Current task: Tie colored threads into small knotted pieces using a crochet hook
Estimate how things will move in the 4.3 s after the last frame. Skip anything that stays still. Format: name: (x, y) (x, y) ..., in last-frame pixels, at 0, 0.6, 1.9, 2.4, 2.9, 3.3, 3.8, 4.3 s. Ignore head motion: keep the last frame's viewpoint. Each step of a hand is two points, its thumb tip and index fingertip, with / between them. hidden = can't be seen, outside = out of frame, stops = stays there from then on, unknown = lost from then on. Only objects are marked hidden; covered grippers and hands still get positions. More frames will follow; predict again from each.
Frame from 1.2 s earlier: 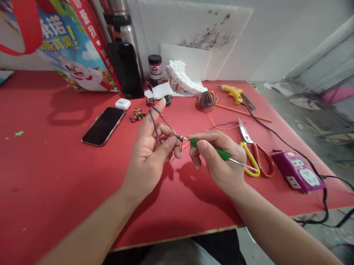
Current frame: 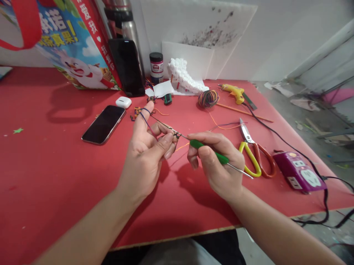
green-handled crochet hook: (210, 152) (210, 153) (186, 161) (208, 163) (208, 161) (212, 154) (217, 148) (209, 156)
small dark knotted piece with trailing colored thread: (176, 135) (177, 136) (173, 141) (185, 139) (182, 138) (181, 138) (179, 136) (183, 139)
left hand: (179, 133)/(151, 96) (180, 133)/(153, 94) (175, 131)/(160, 103) (184, 138)/(168, 107) (183, 137)/(168, 110) (181, 136)/(164, 106) (180, 136)/(161, 106) (184, 138)/(166, 107)
right hand: (199, 149)/(190, 138) (197, 151)/(188, 140) (159, 182)/(168, 146) (190, 156)/(187, 146) (188, 158)/(186, 144) (196, 152)/(191, 143) (205, 143)/(203, 136) (191, 153)/(188, 146)

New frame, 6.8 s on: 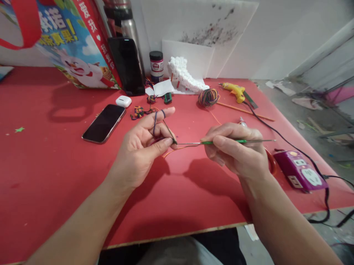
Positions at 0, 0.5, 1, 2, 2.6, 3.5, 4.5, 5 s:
green-handled crochet hook: (225, 142) (214, 141) (218, 144) (213, 151) (217, 147) (217, 146) (221, 140) (220, 142)
small dark knotted piece with trailing colored thread: (174, 141) (177, 137) (178, 144) (177, 139) (178, 141) (178, 141) (180, 143) (181, 144)
left hand: (178, 138)/(175, 111) (180, 137)/(172, 111) (183, 144)/(177, 115) (183, 141)/(173, 119) (179, 140)/(174, 118) (177, 141)/(174, 120) (177, 143)/(180, 121) (179, 141)/(180, 123)
right hand: (211, 138)/(207, 144) (205, 138)/(198, 136) (205, 137)/(203, 146) (200, 145)/(192, 152) (204, 141)/(201, 150) (204, 138)/(200, 146) (207, 126)/(204, 139) (205, 128)/(203, 142)

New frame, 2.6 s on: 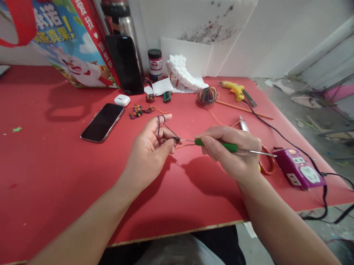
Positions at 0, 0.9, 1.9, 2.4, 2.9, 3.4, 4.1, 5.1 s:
green-handled crochet hook: (216, 145) (216, 144) (220, 138) (219, 140) (207, 153) (192, 161) (207, 150) (212, 134)
small dark knotted piece with trailing colored thread: (176, 140) (177, 140) (179, 141) (180, 143) (175, 136) (173, 134) (171, 135) (176, 134)
left hand: (178, 138)/(173, 117) (176, 140)/(173, 119) (176, 141)/(179, 119) (178, 140)/(179, 121) (178, 137)/(171, 121) (175, 133)/(166, 111) (169, 134)/(170, 112) (174, 133)/(167, 112)
right hand: (203, 139)/(200, 149) (203, 136)/(199, 145) (206, 124)/(203, 137) (204, 126)/(202, 140) (187, 151)/(184, 145) (180, 153)/(173, 143) (190, 147)/(182, 145) (204, 128)/(199, 128)

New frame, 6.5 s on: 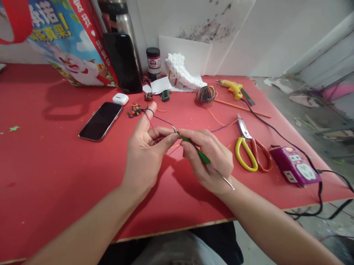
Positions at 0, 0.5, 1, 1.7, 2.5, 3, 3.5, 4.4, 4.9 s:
green-handled crochet hook: (196, 149) (205, 141) (211, 137) (218, 137) (221, 135) (208, 134) (217, 140) (212, 145) (196, 158)
small dark knotted piece with trailing colored thread: (178, 133) (175, 131) (174, 131) (173, 133) (172, 142) (176, 136) (178, 144) (176, 138) (171, 132)
left hand: (182, 131)/(158, 103) (176, 128)/(152, 97) (180, 129)/(155, 97) (178, 131)/(157, 98) (181, 143)/(173, 108) (183, 136)/(166, 102) (187, 147)/(172, 105) (184, 139)/(171, 112) (177, 134)/(162, 112)
right hand: (184, 146)/(177, 136) (197, 140)/(185, 131) (205, 133)/(192, 129) (208, 134)/(196, 129) (215, 131)/(204, 135) (206, 126)/(193, 128) (202, 137)/(194, 141) (198, 142)/(187, 142) (182, 158)/(173, 142)

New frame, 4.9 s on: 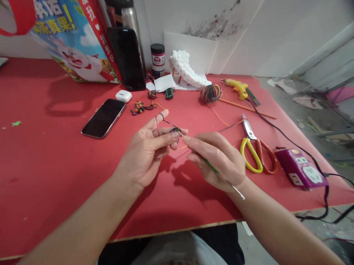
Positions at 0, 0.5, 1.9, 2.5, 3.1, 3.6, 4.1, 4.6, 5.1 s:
green-handled crochet hook: (204, 158) (197, 160) (202, 146) (203, 150) (198, 151) (192, 155) (198, 147) (200, 142) (203, 136)
small dark knotted piece with trailing colored thread: (175, 130) (176, 130) (179, 132) (181, 135) (177, 133) (176, 131) (174, 128) stops
left hand: (183, 133)/(166, 110) (187, 131)/(167, 105) (191, 137)/(178, 113) (192, 137)/(178, 115) (187, 135)/(173, 109) (185, 132)/(168, 105) (181, 131)/(164, 95) stops
right hand: (188, 157)/(180, 141) (185, 152)/(174, 137) (183, 144)/(185, 137) (184, 146)/(191, 132) (182, 150)/(191, 131) (183, 149)/(176, 140) (189, 148)/(186, 140) (190, 143)/(187, 135) (196, 136)/(192, 130)

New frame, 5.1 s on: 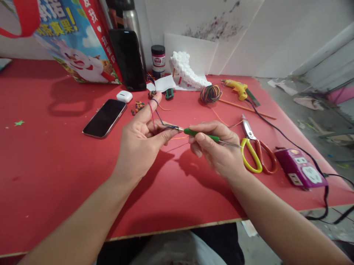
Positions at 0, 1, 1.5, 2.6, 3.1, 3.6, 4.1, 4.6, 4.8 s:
green-handled crochet hook: (202, 135) (219, 142) (219, 132) (217, 132) (216, 134) (211, 139) (210, 138) (207, 137) (206, 138)
small dark knotted piece with trailing colored thread: (174, 128) (185, 151) (182, 136) (185, 137) (185, 139) (182, 136) (180, 134) (177, 128) (177, 129)
left hand: (183, 129)/(166, 95) (185, 149)/(194, 128) (188, 137)/(182, 106) (189, 137)/(184, 113) (191, 130)/(183, 113) (187, 137)/(180, 110) (190, 136)/(178, 112) (183, 130)/(168, 102) (183, 130)/(166, 98)
right hand: (195, 136)/(191, 130) (206, 147)/(205, 146) (216, 133)/(211, 130) (214, 132)/(210, 129) (210, 133)/(206, 131) (201, 139)/(199, 135) (200, 139)/(198, 133) (199, 136)/(197, 131) (199, 136)/(195, 131)

